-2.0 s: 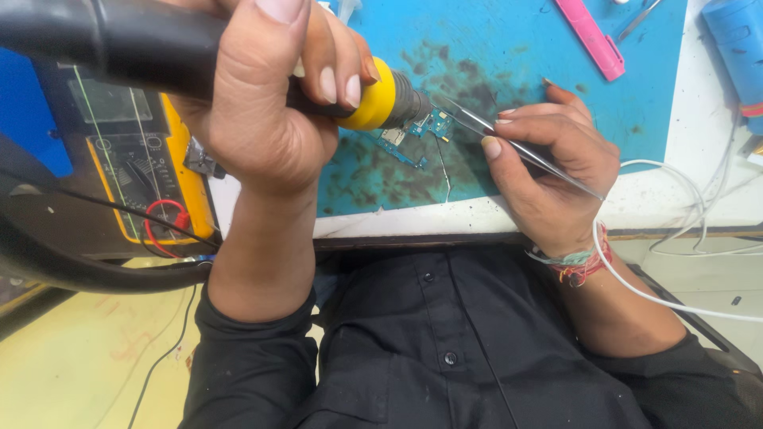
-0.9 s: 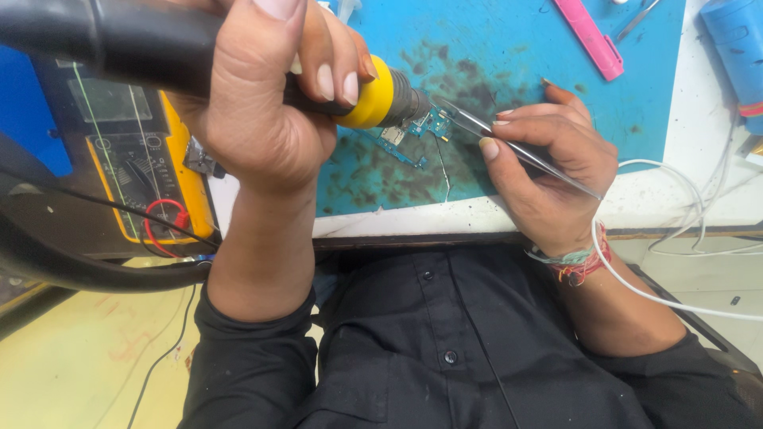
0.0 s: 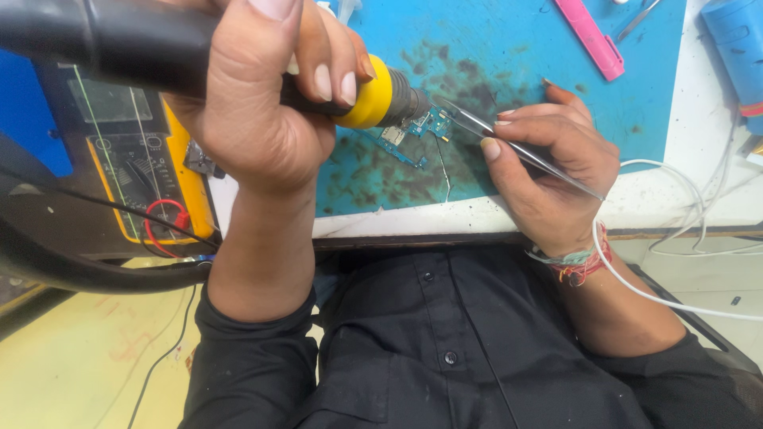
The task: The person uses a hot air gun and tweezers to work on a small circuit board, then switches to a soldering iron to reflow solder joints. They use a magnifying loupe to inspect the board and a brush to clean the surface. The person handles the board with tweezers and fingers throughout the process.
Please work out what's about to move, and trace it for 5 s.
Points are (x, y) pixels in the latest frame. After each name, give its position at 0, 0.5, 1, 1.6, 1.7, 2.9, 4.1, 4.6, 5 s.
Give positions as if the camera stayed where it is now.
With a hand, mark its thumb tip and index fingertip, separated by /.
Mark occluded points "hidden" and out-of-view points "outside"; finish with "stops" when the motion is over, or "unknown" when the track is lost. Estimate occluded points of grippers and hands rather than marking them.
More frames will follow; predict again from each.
black and yellow hot air gun: (193, 55) (175, 53) (166, 63) hidden hidden (26, 61) (63, 74) (85, 32) (157, 6)
metal tweezers: (521, 150) (528, 148) (551, 122) (274, 29) (271, 34) (531, 53) (483, 110) (482, 98) (481, 96)
white magnifying loupe: hidden hidden (310, 57) (310, 57) (308, 25) (482, 63) (434, 132) (431, 121) (429, 122)
left hand: outside/(290, 28) (238, 7)/(285, 54) outside/(70, 79) outside outside outside (2, 149)/(47, 42) outside (19, 106)/outside
right hand: (489, 142)/(502, 135) (497, 138)/(507, 131) (543, 125)/(534, 106) (281, 126)/(269, 65) (283, 80)/(276, 67) (474, 90)/(508, 56) (439, 158)/(461, 118) (431, 148)/(456, 101) (431, 148)/(457, 104)

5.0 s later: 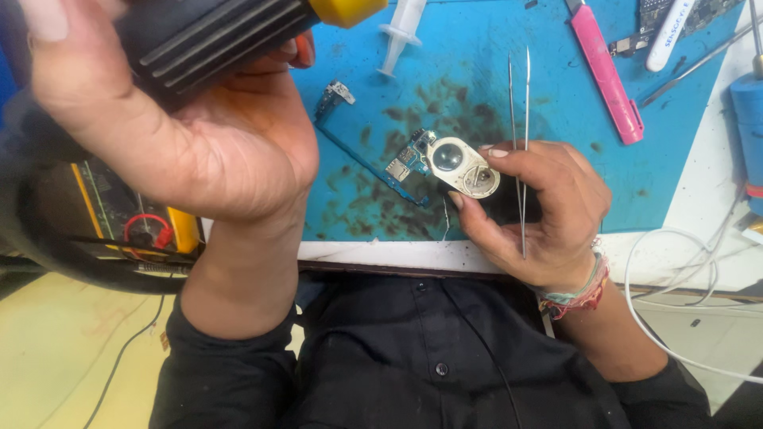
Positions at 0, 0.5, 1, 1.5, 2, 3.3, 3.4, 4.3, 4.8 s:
black and yellow hot air gun: (203, 42) (218, 46) (221, 53) (223, 57) (221, 58) outside outside outside hidden
metal tweezers: (521, 151) (520, 151) (519, 153) (523, 153) (522, 152) (548, 159) (539, 163) (542, 169) (532, 197)
white magnifying loupe: (463, 168) (462, 168) (460, 170) (466, 173) (465, 171) (481, 134) (476, 134) (481, 126) (489, 119)
left hand: (33, 151)/(120, 18) (59, 141)/(141, 31) (60, 126)/(144, 34) (70, 116)/(141, 40) (80, 101)/(149, 43) outside outside (375, 220)/(337, 182) (410, 201)/(381, 165)
right hand: (459, 193)/(497, 158) (459, 191)/(495, 155) (457, 193)/(493, 156) (462, 194)/(498, 159) (462, 192)/(497, 157) (479, 180)/(513, 152) (472, 181)/(507, 153) (522, 179)/(554, 142) (499, 174)/(506, 155)

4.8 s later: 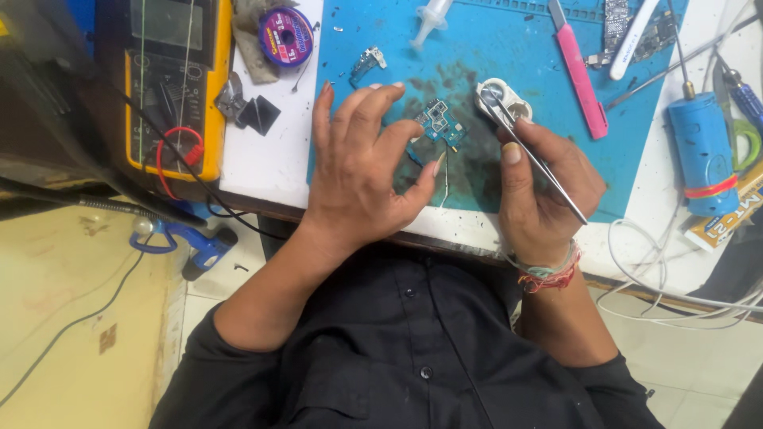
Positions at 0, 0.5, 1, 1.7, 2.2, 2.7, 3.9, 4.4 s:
metal tweezers: (536, 161) (523, 172) (514, 177) (512, 183) (515, 185) (517, 180) (512, 183) (548, 180)
right hand: (511, 142)/(518, 127) (498, 152)/(515, 137) (489, 162)/(503, 152) (490, 162)/(504, 159) (494, 164)/(505, 158) (499, 160)/(510, 160) (492, 166)/(501, 164) (522, 153)/(543, 138)

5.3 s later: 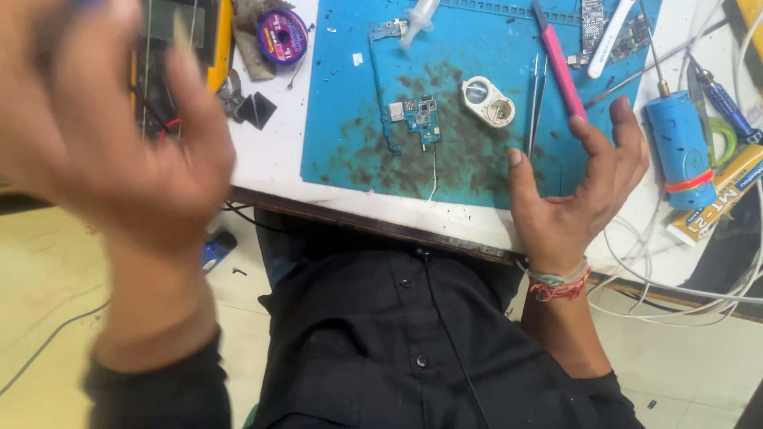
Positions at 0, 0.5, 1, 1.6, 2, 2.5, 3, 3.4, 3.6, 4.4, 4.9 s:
small blue circuit board: (411, 114) (411, 114) (411, 114) (435, 130) (421, 154) stops
grey soldering iron: hidden hidden hidden (583, 207) (530, 245) (515, 251) stops
left hand: (209, 166)/(178, 145) (127, 73)/(83, 27) unknown
right hand: (521, 154)/(570, 131) (534, 148)/(570, 127) (496, 203)/(534, 188) (583, 233)/(595, 177) (507, 217)/(520, 207) (483, 222)/(501, 215) (476, 220)/(495, 214) stops

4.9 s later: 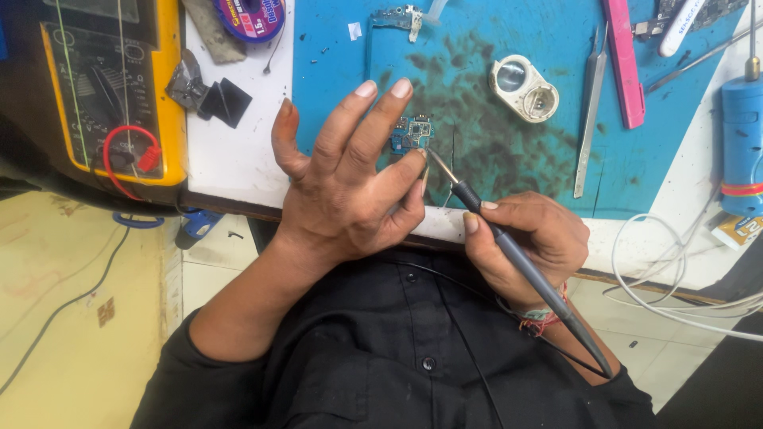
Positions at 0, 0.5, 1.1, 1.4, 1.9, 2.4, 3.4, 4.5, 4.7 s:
small blue circuit board: (410, 135) (411, 133) (412, 133) (411, 132) (412, 132) (406, 139) (435, 127) (448, 141) (449, 140)
grey soldering iron: (511, 249) (511, 247) (511, 247) (511, 246) (528, 246) (535, 240) (558, 240) (532, 246) (532, 246)
left hand: (409, 178)/(413, 164) (409, 179)/(413, 165) (409, 178)/(413, 164) (409, 177)/(413, 164) (416, 180)/(414, 159) (364, 159)/(364, 133) (417, 192)/(433, 132) (415, 183)/(394, 163) (416, 184)/(401, 167)
right hand: (471, 213)/(492, 207) (470, 212)/(491, 205) (471, 211)/(491, 204) (470, 209)/(491, 203) (494, 209)/(515, 199) (506, 210)/(523, 196) (539, 211)/(563, 193) (481, 200)/(499, 192) (479, 201)/(495, 195)

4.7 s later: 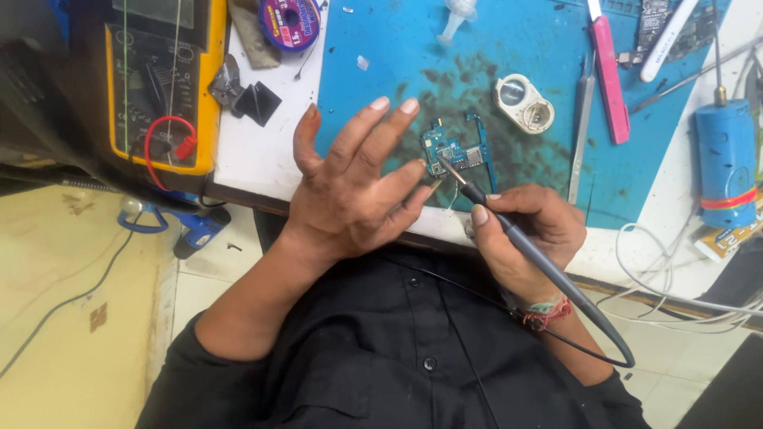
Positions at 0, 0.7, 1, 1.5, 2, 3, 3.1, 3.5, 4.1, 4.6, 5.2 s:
small blue circuit board: (453, 151) (453, 151) (453, 152) (453, 152) (452, 152) (453, 154) (453, 154) (452, 154) (452, 162) (453, 168) (457, 162)
grey soldering iron: (529, 249) (528, 250) (529, 250) (529, 250) (528, 248) (526, 249) (526, 249) (536, 244) (550, 241) (558, 246) (562, 243)
left hand: (422, 190)/(408, 174) (416, 191)/(413, 173) (419, 192)/(413, 174) (418, 195)/(413, 174) (418, 195)/(413, 175) (419, 195)/(413, 175) (420, 196)/(413, 175) (419, 195)/(413, 175) (438, 195)/(408, 151) (434, 196)/(421, 148) (432, 191)/(416, 171)
right hand: (480, 207)/(495, 201) (477, 207)/(493, 204) (477, 208)/(494, 205) (477, 207)/(491, 204) (476, 207)/(491, 203) (475, 207)/(489, 203) (475, 207)/(489, 203) (489, 207)/(507, 197) (501, 199)/(514, 191) (508, 198)/(518, 193) (499, 196)/(512, 195)

